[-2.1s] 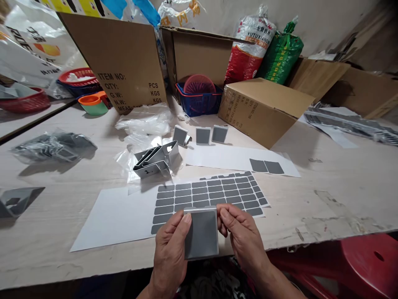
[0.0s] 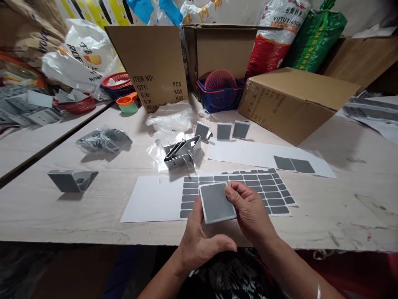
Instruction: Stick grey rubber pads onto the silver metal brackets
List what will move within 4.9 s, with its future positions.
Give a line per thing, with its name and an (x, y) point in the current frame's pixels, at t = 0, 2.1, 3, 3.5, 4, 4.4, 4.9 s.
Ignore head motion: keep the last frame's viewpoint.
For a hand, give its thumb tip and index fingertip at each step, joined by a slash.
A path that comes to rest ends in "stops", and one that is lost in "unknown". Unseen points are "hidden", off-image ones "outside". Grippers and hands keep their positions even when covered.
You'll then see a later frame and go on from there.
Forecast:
silver metal bracket with square grey pad: (217, 203) (212, 208) (222, 146) (217, 149) stops
left hand: (231, 241)/(215, 195) (221, 239)/(214, 216) unknown
right hand: (227, 189)/(224, 190) (310, 166)/(254, 164) (227, 147)/(223, 152) (222, 157)/(217, 160) (229, 156)/(220, 155) (230, 149)/(219, 158) (222, 158)/(215, 158)

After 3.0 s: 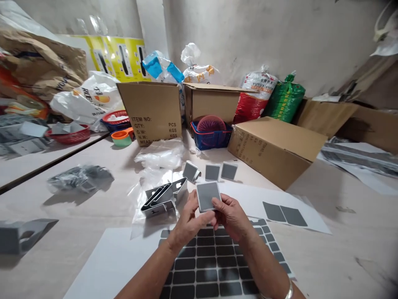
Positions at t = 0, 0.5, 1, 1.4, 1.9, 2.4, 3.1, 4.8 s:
silver metal bracket with square grey pad: (208, 197) (203, 200) (201, 199) (201, 200) (200, 202) (200, 203) (200, 202) (205, 203)
right hand: (213, 200)/(209, 204) (207, 213)/(202, 213) (215, 212)/(205, 210) (216, 203)/(204, 213) (207, 214)/(201, 212) (204, 220)/(198, 211) (206, 219)/(200, 210) (256, 231)/(209, 212)

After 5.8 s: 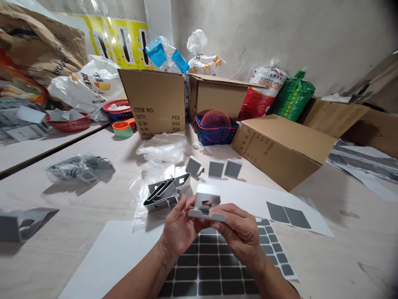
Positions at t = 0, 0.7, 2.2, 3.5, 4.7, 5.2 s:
silver metal bracket with square grey pad: (206, 207) (199, 214) (176, 213) (167, 254) (170, 253) (172, 256)
left hand: (187, 196)/(208, 197) (199, 203)/(208, 202) (169, 197)/(187, 200) (167, 235)/(181, 242) (167, 236)/(181, 245) (167, 246)/(181, 249)
right hand: (216, 225)/(211, 216) (212, 233)/(204, 232) (227, 237)/(219, 235) (198, 247)/(190, 256) (204, 247)/(194, 254) (203, 247)/(204, 252)

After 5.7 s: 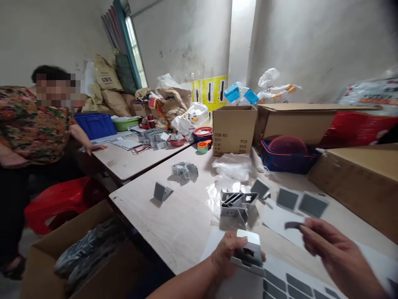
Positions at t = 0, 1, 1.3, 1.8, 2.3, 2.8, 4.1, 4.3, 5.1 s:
silver metal bracket with square grey pad: (249, 251) (271, 227) (285, 239) (281, 245) (281, 246) stops
small grey rubber pad: hidden (300, 222) (298, 222) (286, 225) (282, 226) stops
left hand: (245, 240)/(256, 248) (268, 214)/(277, 221) (289, 235)/(293, 230) (281, 238)/(289, 230) (280, 239)/(290, 230) (280, 239)/(290, 230) (280, 240)/(289, 231) (281, 240)/(290, 231) (277, 230)/(289, 230)

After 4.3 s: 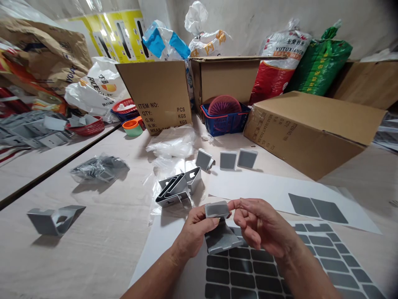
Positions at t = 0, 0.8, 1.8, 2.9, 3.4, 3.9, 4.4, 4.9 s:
silver metal bracket with square grey pad: (220, 228) (220, 229) (222, 236) (222, 240) (221, 242) (219, 238) (222, 238) (217, 234)
small grey rubber pad: (217, 209) (217, 209) (218, 214) (219, 216) (218, 219) (219, 216) (216, 215) (211, 211)
left hand: (219, 221)/(227, 204) (215, 211)/(226, 204) (216, 218)/(225, 212) (217, 221)/(225, 224) (216, 223)/(224, 227) (217, 218)/(226, 226) (215, 223)/(224, 224) (211, 213)/(221, 208)
right hand: (240, 200)/(230, 208) (238, 200)/(229, 208) (229, 212)/(230, 217) (229, 215)/(234, 220) (228, 217)/(232, 217) (230, 215)/(227, 218) (224, 213)/(226, 212) (225, 215)/(217, 205)

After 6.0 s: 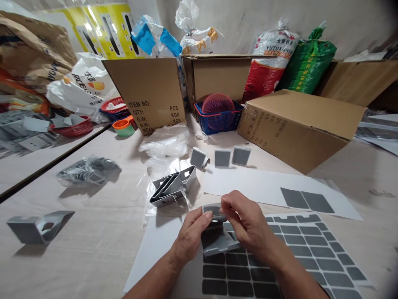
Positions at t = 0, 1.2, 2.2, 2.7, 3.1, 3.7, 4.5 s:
silver metal bracket with square grey pad: (217, 231) (215, 235) (216, 235) (216, 236) (214, 236) (209, 233) (210, 232)
left hand: (212, 212)/(217, 217) (214, 213)/(220, 220) (212, 212)/(215, 225) (214, 215)/(218, 225) (214, 213)/(217, 225) (209, 209)/(219, 216) (207, 208)/(213, 220)
right hand: (228, 208)/(226, 214) (224, 211)/(227, 218) (225, 211)/(227, 218) (224, 210)/(228, 217) (223, 210)/(227, 212) (227, 200)/(223, 207) (221, 203)/(224, 218)

